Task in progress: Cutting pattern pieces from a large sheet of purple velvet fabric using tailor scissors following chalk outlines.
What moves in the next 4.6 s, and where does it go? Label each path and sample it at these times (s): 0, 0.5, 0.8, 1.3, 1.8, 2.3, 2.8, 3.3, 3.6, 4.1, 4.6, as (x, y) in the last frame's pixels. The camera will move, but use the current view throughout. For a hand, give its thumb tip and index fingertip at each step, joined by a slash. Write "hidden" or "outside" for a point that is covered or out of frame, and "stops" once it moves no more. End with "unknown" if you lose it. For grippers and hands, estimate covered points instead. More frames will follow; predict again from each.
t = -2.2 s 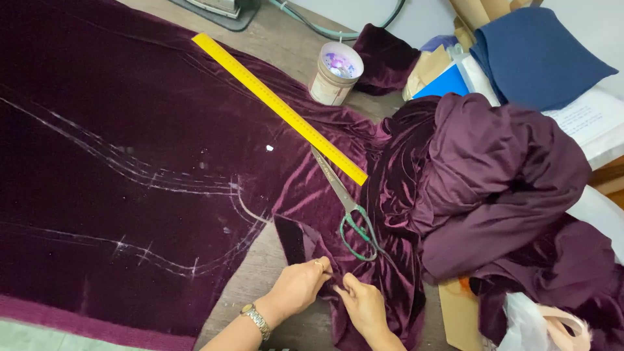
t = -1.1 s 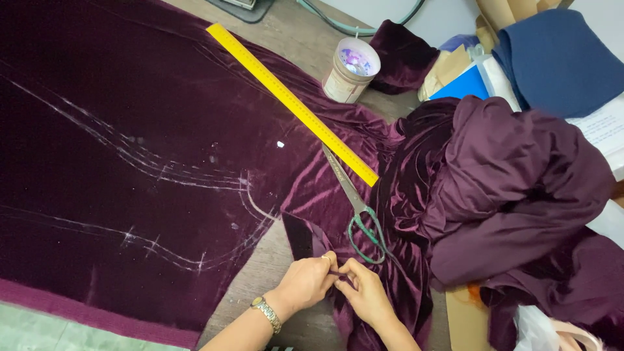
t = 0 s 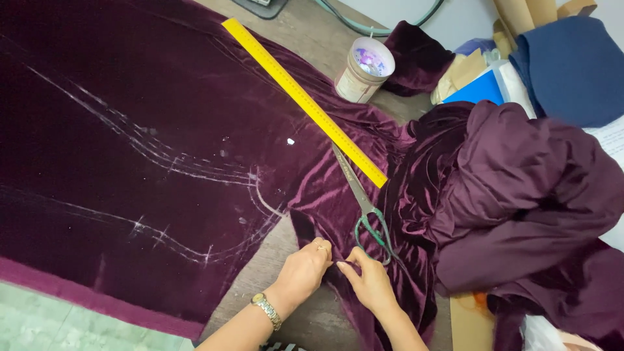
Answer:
left hand: (330, 261)/(324, 262) (318, 263)/(326, 260) (323, 265)/(327, 261) (324, 262)/(326, 263) (324, 257)/(325, 261) (336, 263)/(326, 255) (333, 253)/(324, 256) (328, 251)/(323, 254) (325, 250)/(322, 252) (330, 249)/(325, 250) (330, 247)/(322, 255)
right hand: (339, 264)/(351, 270) (329, 274)/(333, 240) (329, 282)/(329, 248) (329, 282)/(332, 247) (342, 276)/(338, 265) (342, 255)/(347, 258) (347, 257)/(349, 240) (343, 263)/(339, 251) (340, 262)/(354, 262) (346, 249)/(360, 258) (367, 231)/(357, 248)

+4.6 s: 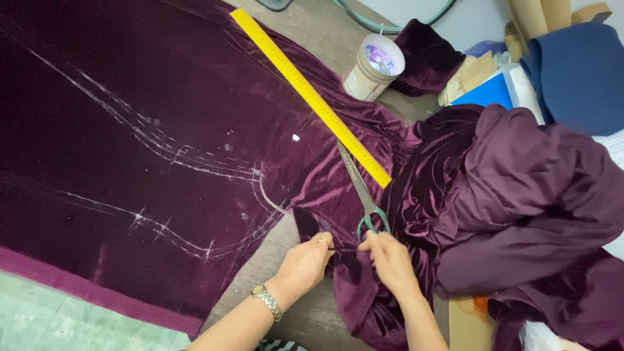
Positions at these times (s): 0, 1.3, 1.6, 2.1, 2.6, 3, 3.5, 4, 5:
green-handled tailor scissors: (369, 205) (370, 206) (387, 173) (362, 162) (359, 168) (363, 172) (363, 165) (363, 165) (360, 169)
left hand: (332, 249)/(324, 256) (331, 250)/(324, 255) (330, 253)/(324, 256) (332, 255)/(324, 255) (334, 263)/(325, 256) (299, 267)/(303, 246) (138, 271)/(92, 248) (135, 265)/(80, 242) (152, 268)/(99, 241)
right hand: (371, 233)/(359, 250) (373, 239)/(380, 208) (368, 203)/(381, 184) (353, 181)/(359, 178) (351, 187)/(356, 182) (355, 191)/(359, 185) (356, 188)/(362, 180) (355, 189)/(363, 179) (353, 192)/(357, 183)

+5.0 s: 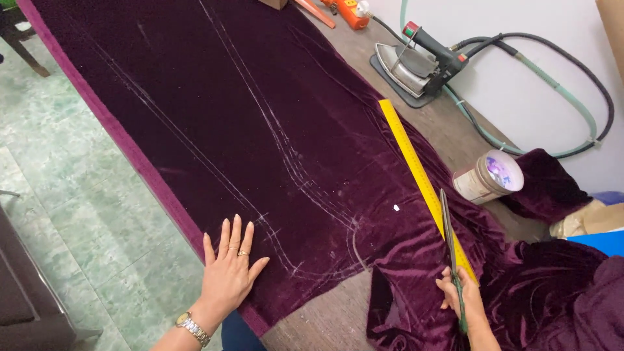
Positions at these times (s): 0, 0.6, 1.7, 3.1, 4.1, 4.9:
left hand: (267, 260)/(252, 224) (268, 260)/(253, 223) (269, 260)/(255, 223) (312, 269)/(307, 236) (363, 302)/(362, 279) (360, 298)/(362, 279)

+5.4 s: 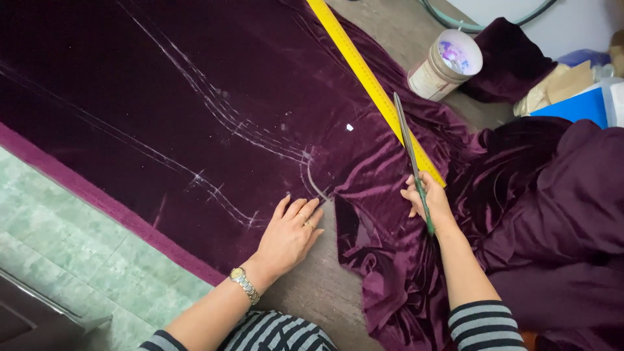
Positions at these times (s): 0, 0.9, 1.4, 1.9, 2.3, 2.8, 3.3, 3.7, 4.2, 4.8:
green-handled tailor scissors: (414, 168) (415, 166) (415, 164) (416, 165) (415, 164) (416, 165) (416, 168) (415, 171) (389, 180) (386, 228)
left hand: (322, 231)/(320, 212) (326, 226)/(322, 205) (325, 226)/(320, 202) (324, 227)/(319, 205) (325, 226)/(321, 204) (321, 226)/(317, 206) (322, 233)/(319, 206) (319, 221)/(318, 197) (306, 203)/(293, 167) (241, 212)/(222, 180)
right hand: (401, 192)/(408, 183) (401, 190)/(408, 182) (402, 190)/(409, 181) (402, 190)/(409, 181) (402, 190)/(409, 181) (401, 190)/(409, 182) (402, 191)/(410, 184) (402, 193)/(408, 184) (382, 200)/(391, 198) (388, 243)/(400, 251)

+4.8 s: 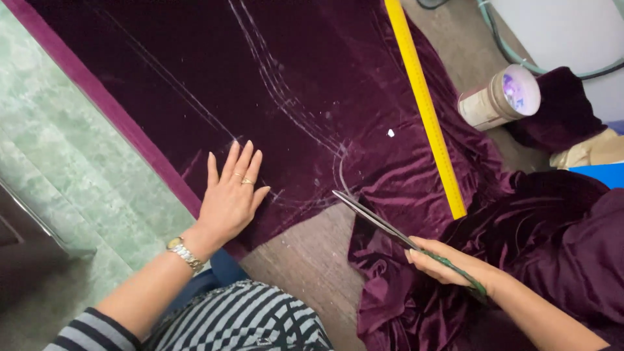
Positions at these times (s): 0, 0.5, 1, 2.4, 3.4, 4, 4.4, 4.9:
green-handled tailor scissors: (408, 242) (427, 244) (444, 229) (431, 169) (416, 163) stops
left hand: (269, 188)/(260, 152) (308, 239)/(313, 216) (346, 251)/(343, 221) (362, 230)/(352, 206) stops
right hand: (406, 256)/(415, 267) (433, 255)/(426, 270) (450, 233)/(442, 249) (446, 174)/(430, 167) (424, 172)/(436, 165) (425, 173)/(421, 178) (422, 174)/(435, 165) (421, 172)/(435, 167)

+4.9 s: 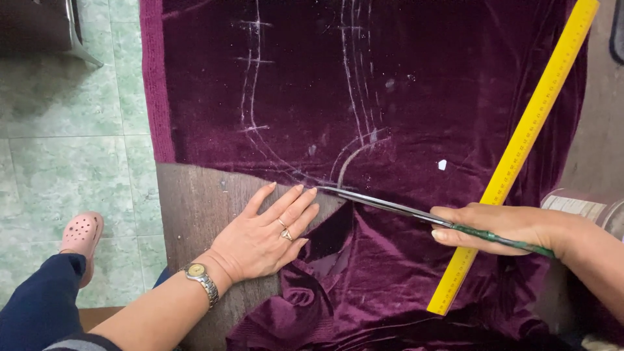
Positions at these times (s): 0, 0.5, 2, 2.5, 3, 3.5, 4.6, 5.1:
green-handled tailor scissors: (432, 219) (431, 220) (422, 218) (424, 227) (418, 232) (417, 236) (410, 234) (412, 229)
left hand: (308, 242)/(317, 208) (307, 242)/(316, 208) (306, 242)/(315, 211) (304, 243)/(314, 211) (263, 218)/(270, 181) (274, 218)/(285, 183) (274, 217)/(282, 181) (274, 217)/(281, 180)
right hand: (433, 237)/(455, 246) (430, 238)/(458, 241) (419, 237)/(450, 238) (422, 244)/(450, 250) (413, 251)/(440, 258) (410, 253)/(434, 263) (406, 252)/(404, 256) (411, 247)/(431, 262)

